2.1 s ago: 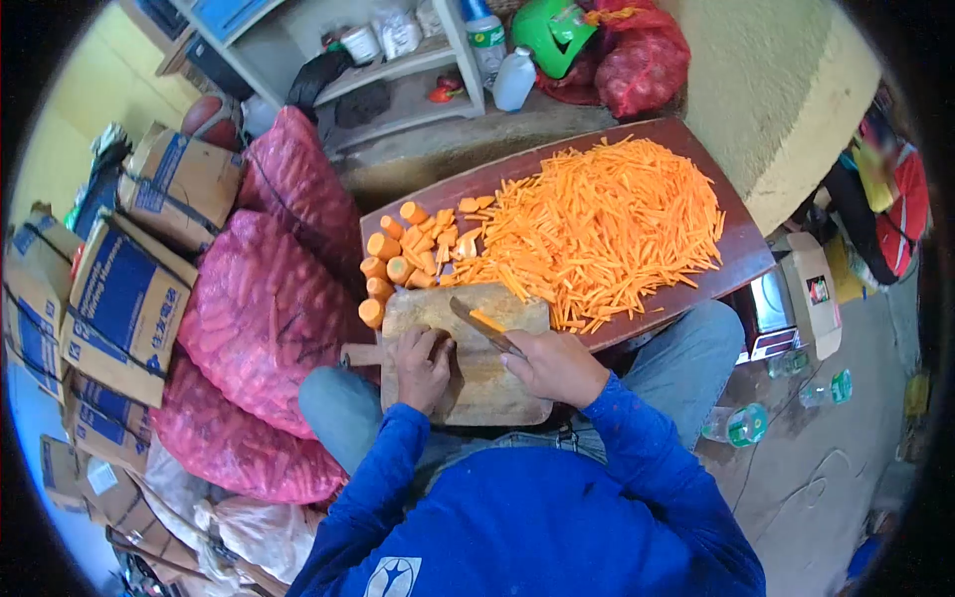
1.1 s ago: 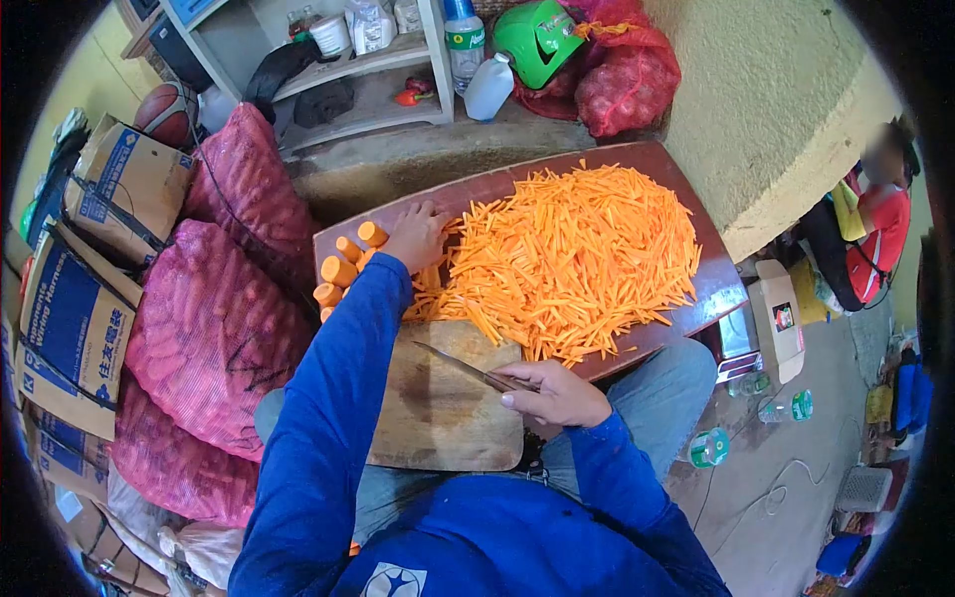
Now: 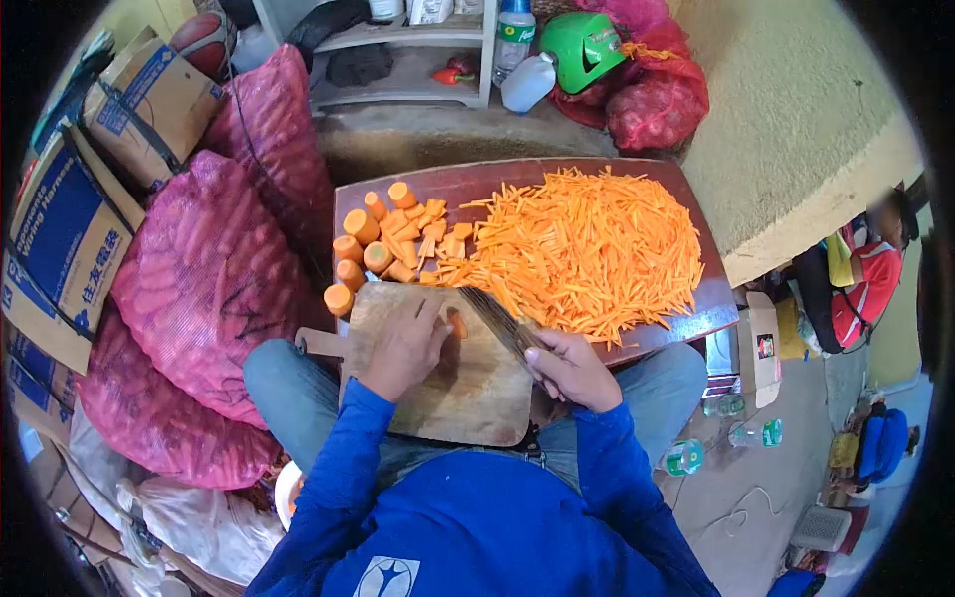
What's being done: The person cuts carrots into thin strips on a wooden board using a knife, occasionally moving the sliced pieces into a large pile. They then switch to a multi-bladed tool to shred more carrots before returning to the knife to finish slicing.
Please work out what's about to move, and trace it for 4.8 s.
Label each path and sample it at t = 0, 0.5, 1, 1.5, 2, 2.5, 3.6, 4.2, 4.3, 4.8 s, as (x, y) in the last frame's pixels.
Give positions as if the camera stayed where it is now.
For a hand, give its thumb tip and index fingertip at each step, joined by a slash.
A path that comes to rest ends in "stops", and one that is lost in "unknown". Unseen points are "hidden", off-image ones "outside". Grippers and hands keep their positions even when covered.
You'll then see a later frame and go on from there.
cleaver knife with brown handle: (504, 327) (484, 360) (517, 349) (520, 346) (517, 339) (516, 339) (503, 341) (544, 260) (545, 261) (566, 256)
flat carrot slice: (455, 322) (443, 335) (449, 341) (486, 325) (487, 330) (487, 335) hidden hidden hidden (487, 342)
left hand: (440, 326)/(440, 314) (443, 356)/(448, 341) (443, 361)/(453, 341) (483, 349)/(491, 324) (488, 349)/(491, 325) (492, 348)/(488, 330) (464, 322)/(464, 322) (474, 328)/(470, 324) (485, 320)/(478, 309) (543, 266)/(509, 197)
right hand: (526, 352)/(520, 364) (507, 395)/(498, 377) (537, 388)/(535, 358) (542, 385)/(537, 359) (543, 375)/(536, 355) (539, 375)/(534, 355) (536, 375)/(532, 358) (560, 288)/(563, 286) (561, 289)/(560, 282) (578, 290)/(581, 285)

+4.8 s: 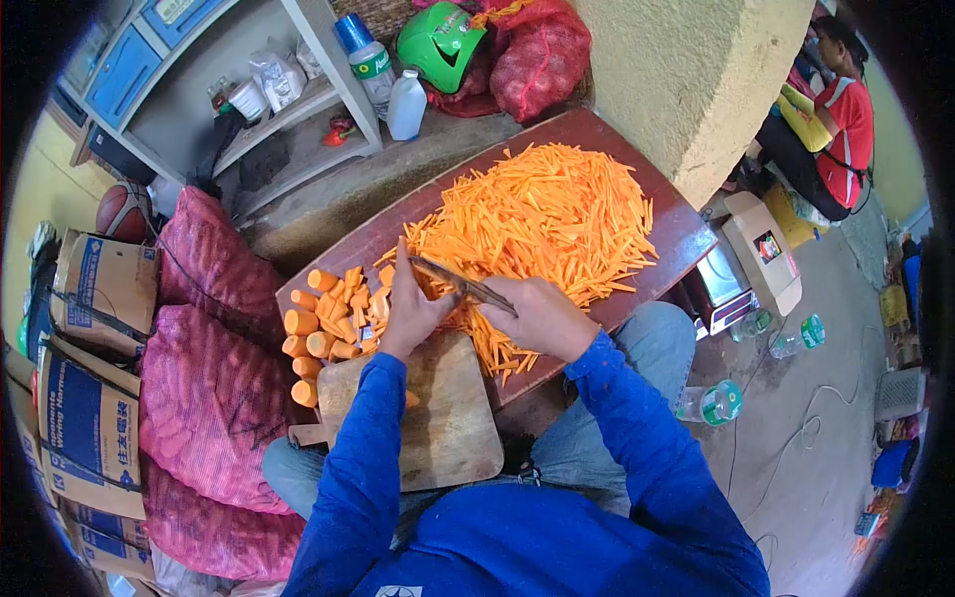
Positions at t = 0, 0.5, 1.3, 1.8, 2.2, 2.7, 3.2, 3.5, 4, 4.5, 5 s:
cleaver knife with brown handle: (458, 282) (489, 244) (508, 237) (511, 229) (508, 228) (504, 232) (511, 224) (511, 217) (511, 216) (468, 278) (460, 309)
left hand: (461, 292)/(404, 239) (487, 258)/(433, 199) (481, 241)/(435, 185) (461, 225)/(453, 202) (452, 199)/(440, 173) (452, 201)/(440, 175) (448, 214)/(444, 199) (481, 241)/(461, 214) (458, 267)/(450, 246) (406, 281)/(393, 258) (430, 297)/(415, 251)
right hand: (484, 311)/(489, 302) (515, 272)/(514, 263) (532, 238)/(526, 249) (546, 220)/(533, 239) (547, 217)/(527, 233) (548, 219)/(528, 234) (556, 212)/(539, 233) (555, 211)/(532, 224) (556, 213)/(531, 223) (508, 319)/(491, 291) (490, 350)/(479, 328)

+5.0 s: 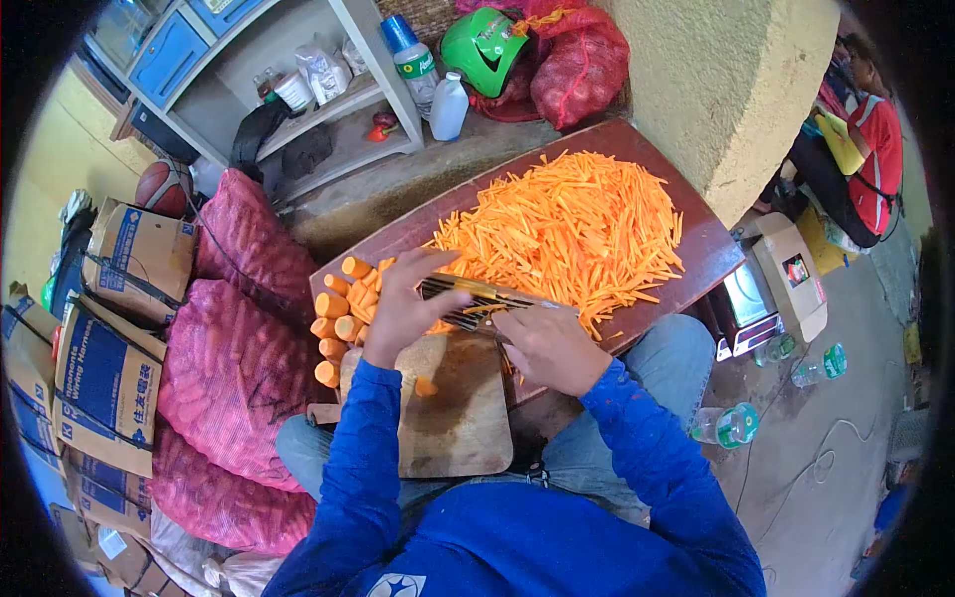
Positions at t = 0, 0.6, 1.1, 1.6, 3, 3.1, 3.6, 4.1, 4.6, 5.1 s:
cleaver knife with brown handle: (485, 303) (512, 301) (498, 308) (483, 317) (428, 408) (429, 402) (423, 400) (413, 393) (411, 400) (403, 396)
flat carrot slice: (425, 387) (425, 387) (425, 387) (425, 387) (409, 387) stops
left hand: (457, 290)/(446, 244) (498, 272)/(485, 236) (476, 275)/(460, 244) (406, 281)/(406, 268) (417, 414)/(421, 390) (416, 411)/(419, 388) (418, 412)/(417, 390) (417, 414)/(410, 390) stops
right hand: (510, 346)/(501, 323) (519, 340)/(513, 320) (517, 347)/(510, 328) (514, 355)/(514, 342) (453, 449)/(448, 408) (450, 442)/(449, 406) (447, 439)/(447, 409) (439, 429)/(439, 398) (430, 435)/(428, 403) (431, 430)/(423, 401)

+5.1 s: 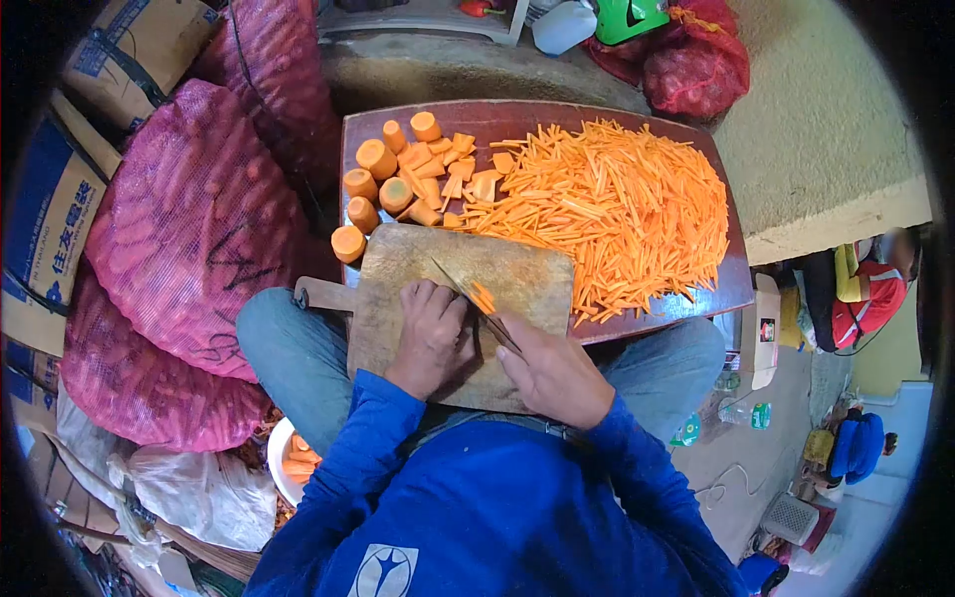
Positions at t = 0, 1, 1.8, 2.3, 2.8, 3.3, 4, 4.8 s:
cleaver knife with brown handle: (476, 306) (589, 263) (591, 267) (574, 288) (569, 286) (545, 299) (515, 339) (497, 318)
flat carrot slice: (503, 163) (503, 163) (503, 163) (505, 162) (485, 242) (485, 291) (484, 296) (484, 300)
left hand: (464, 325)/(468, 301) (456, 299)/(460, 274) (453, 282)/(466, 257) (500, 172)/(508, 156) (479, 232)/(483, 212) (479, 309)/(481, 290) (474, 327)/(483, 301) (470, 321)/(475, 297)
right hand: (505, 357)/(499, 320) (596, 308)/(600, 278) (616, 294)/(598, 275) (594, 305)/(574, 292) (591, 305)/(572, 295) (564, 340)/(550, 309) (541, 389)/(542, 343) (517, 367)/(515, 327)

